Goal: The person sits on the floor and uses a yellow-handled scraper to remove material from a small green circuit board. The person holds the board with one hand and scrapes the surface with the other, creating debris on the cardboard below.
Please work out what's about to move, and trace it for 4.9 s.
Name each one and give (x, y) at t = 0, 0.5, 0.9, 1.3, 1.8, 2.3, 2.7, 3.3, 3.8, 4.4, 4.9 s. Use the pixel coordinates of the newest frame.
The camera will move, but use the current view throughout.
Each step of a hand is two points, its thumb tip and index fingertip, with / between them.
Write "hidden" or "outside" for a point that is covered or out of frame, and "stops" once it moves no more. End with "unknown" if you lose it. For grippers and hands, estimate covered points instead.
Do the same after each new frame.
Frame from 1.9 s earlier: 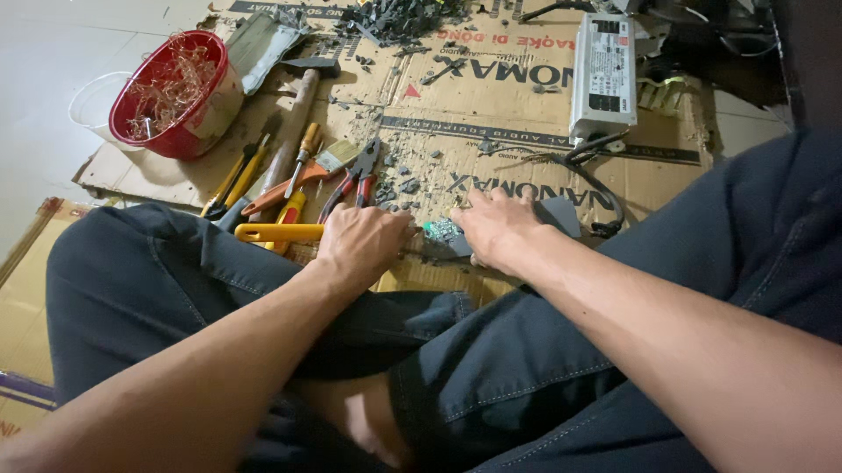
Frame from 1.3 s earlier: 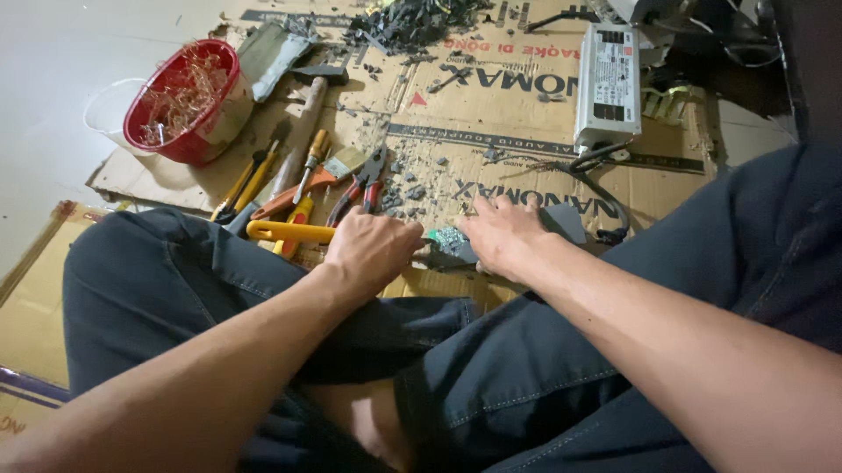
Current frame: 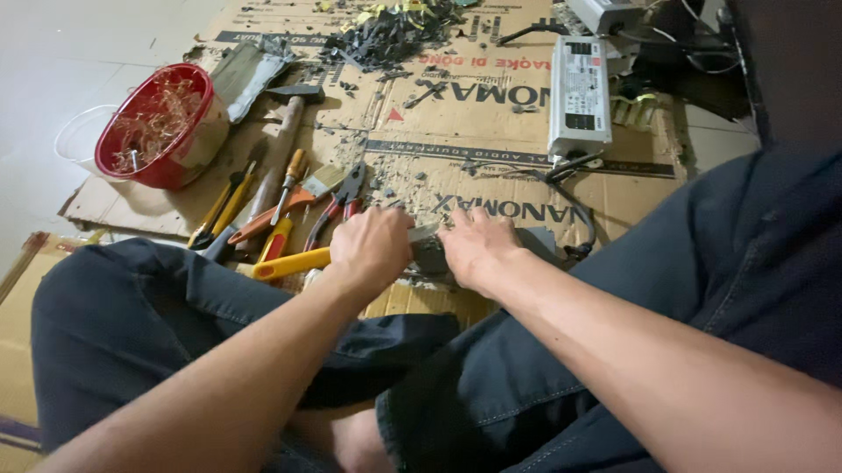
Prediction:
yellow-handled scraper: (313, 260) (314, 261) (316, 262) (316, 263) (308, 278) (291, 262) (393, 211) (289, 246) (314, 280) (317, 289) (320, 296)
green circuit board in gray potting: (482, 250) (477, 250) (478, 249) (479, 250) (480, 251) (439, 241) (440, 235) (439, 245) stops
left hand: (397, 244)/(403, 249) (390, 239)/(397, 254) (398, 245)/(402, 241) (396, 243)/(401, 252) (422, 252)/(411, 249) (413, 214)/(372, 202) (401, 228)/(389, 238) (394, 212)/(385, 227) (411, 246)/(395, 254) (422, 251)/(416, 262) (410, 246)/(409, 258)
right hand: (463, 257)/(445, 238) (464, 258)/(446, 238) (462, 260)/(449, 242) (461, 261)/(450, 246) (463, 262)/(454, 250) (471, 261)/(452, 221) (461, 266)/(463, 222) (458, 278)/(445, 235) (427, 287)/(452, 230) (470, 275)/(456, 236) (467, 268)/(457, 229)

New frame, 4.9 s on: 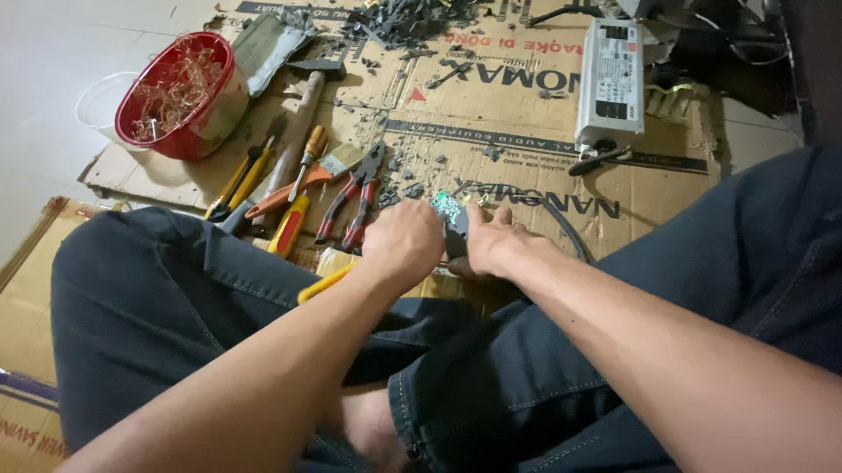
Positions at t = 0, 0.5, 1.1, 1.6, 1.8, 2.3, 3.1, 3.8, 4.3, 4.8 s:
yellow-handled scraper: (334, 279) (335, 275) (337, 270) (333, 269) (328, 268) (336, 267) (338, 269) (343, 284) (317, 270) (312, 275)
green circuit board in gray potting: (458, 231) (456, 233) (456, 232) (456, 232) (459, 228) (458, 231) (458, 230) (458, 231) (449, 226) (448, 209)
left hand: (427, 233)/(425, 245) (444, 231)/(428, 246) (432, 235)/(421, 240) (434, 231)/(427, 244) (430, 236)/(424, 248) (432, 234)/(427, 243) (432, 232)/(427, 246) (434, 239)/(431, 255) (408, 237)/(402, 249) (398, 238)/(397, 255)
right hand: (484, 258)/(476, 218) (484, 259)/(474, 221) (477, 267)/(472, 218) (484, 265)/(472, 214) (484, 263)/(473, 214) (485, 267)/(473, 213) (484, 260)/(471, 214) (484, 259)/(470, 216) (472, 253)/(454, 182) (459, 234)/(467, 220)

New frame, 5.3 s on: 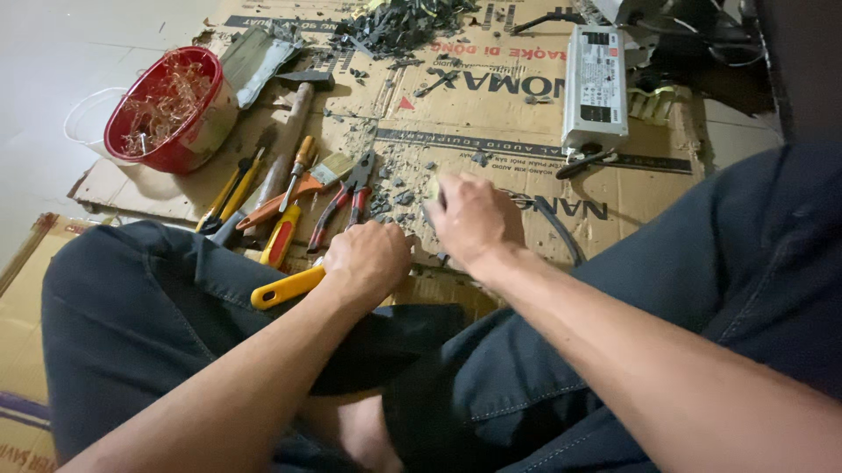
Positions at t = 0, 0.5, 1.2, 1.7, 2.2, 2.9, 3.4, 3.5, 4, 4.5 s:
yellow-handled scraper: (305, 281) (305, 282) (304, 283) (305, 282) (306, 279) (350, 302) (376, 316) (381, 319) (394, 317) (407, 315)
green circuit board in gray potting: (445, 230) (469, 253) (469, 253) (447, 218) (448, 232) (444, 239) (443, 232) stops
small yellow tape ring: (438, 185) (446, 170) (456, 189) (536, 84) stops
left hand: (395, 244)/(388, 259) (398, 248)/(389, 261) (394, 244)/(386, 262) (390, 245)/(388, 260) (410, 244)/(392, 254) (433, 252)/(418, 264) (434, 249)/(433, 263) (429, 239)/(437, 255) (431, 245)/(426, 254) (434, 242)/(444, 247)
right hand: (427, 199)/(434, 203) (428, 180)/(438, 182) (450, 199)/(455, 219) (424, 228)/(458, 202) (451, 266)/(475, 213) (459, 262)/(466, 226) (467, 248)/(463, 225) (472, 250)/(465, 227) stops

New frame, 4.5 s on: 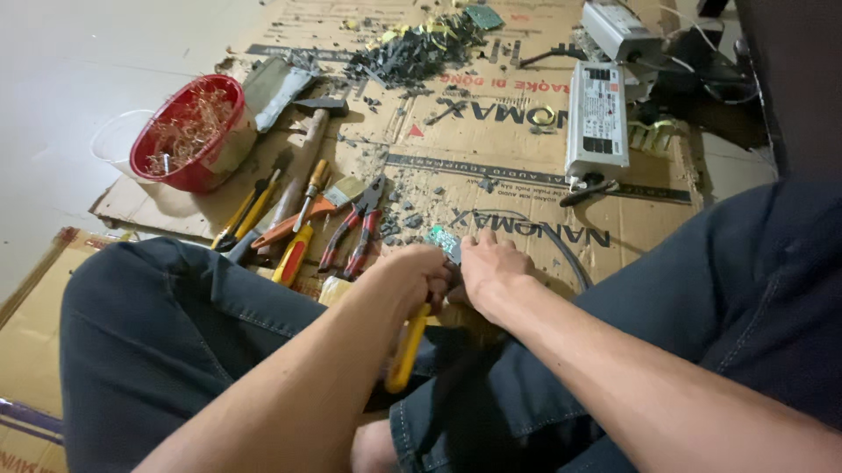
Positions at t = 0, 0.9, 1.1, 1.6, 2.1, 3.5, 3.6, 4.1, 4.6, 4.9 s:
yellow-handled scraper: (413, 335) (347, 294) (334, 294) (345, 292) (325, 307) (387, 337) (391, 339) (361, 322) (330, 303) (310, 292)
green circuit board in gray potting: (453, 251) (457, 260) (455, 261) (455, 259) (458, 258) (451, 252) (451, 250) (452, 248) (455, 250) (468, 259)
left hand: (441, 264)/(451, 269) (440, 257)/(440, 262) (432, 258)/(433, 258) (439, 254)/(443, 257) (457, 259)/(444, 260) (445, 268)/(439, 285) (446, 279)/(446, 285) (454, 286)/(444, 282) (438, 246)/(430, 258) (430, 253)/(421, 261)

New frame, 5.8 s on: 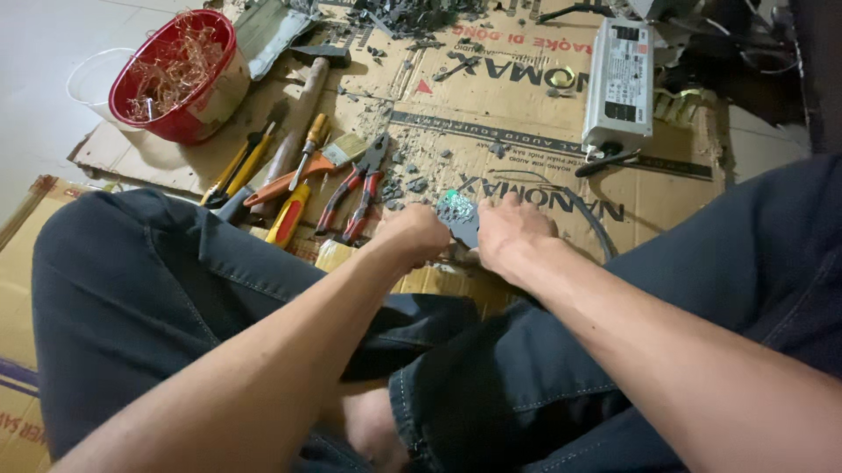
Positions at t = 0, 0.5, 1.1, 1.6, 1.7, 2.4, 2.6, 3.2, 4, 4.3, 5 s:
yellow-handled scraper: (384, 294) (413, 310) (332, 277) (428, 214) (435, 212) (330, 269) (290, 291) (384, 299) (395, 296) (374, 287) (330, 268)
left hand: (441, 243)/(431, 252) (461, 226)/(463, 241) (452, 230)/(428, 240) (444, 214)/(401, 222) (453, 216)/(406, 220) (426, 243)/(408, 247) (435, 246)/(415, 246) (441, 235)/(441, 251) (443, 233)/(442, 242) (428, 220)/(425, 233) (424, 229)/(424, 244)
right hand: (482, 249)/(491, 207) (495, 244)/(492, 205) (496, 246)/(483, 212) (478, 254)/(483, 210) (486, 257)/(484, 211) (478, 255)/(483, 211) (476, 256)/(482, 209) (495, 241)/(487, 215) (495, 240)/(488, 214) (496, 252)/(486, 215) (498, 261)/(485, 211)

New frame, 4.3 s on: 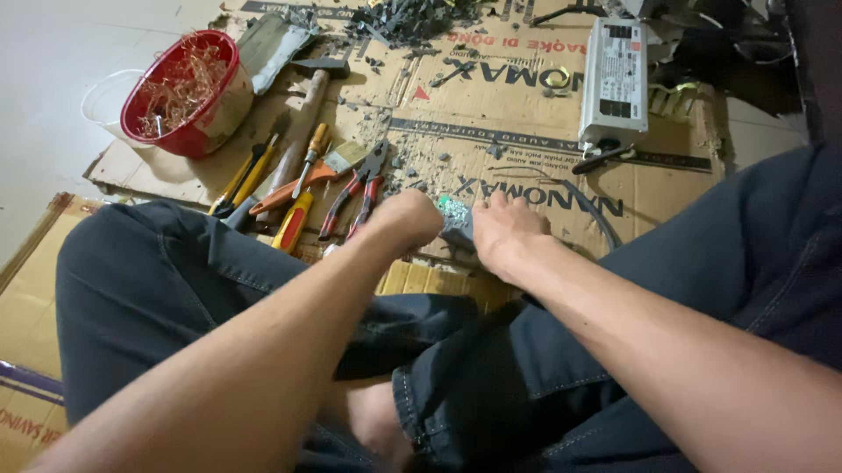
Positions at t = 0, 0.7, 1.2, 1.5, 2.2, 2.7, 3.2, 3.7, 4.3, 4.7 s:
yellow-handled scraper: (378, 291) (334, 273) hidden hidden hidden hidden (407, 289) (314, 270) (404, 299) (340, 262)
left hand: (429, 223)/(427, 236) (424, 232)/(425, 247) (436, 245)/(433, 256) (437, 225)/(430, 240) (441, 231)/(434, 243) (450, 232)/(445, 246) (461, 242)/(448, 257) (428, 225)/(419, 235) (448, 241)/(438, 243) (433, 242)/(430, 246)

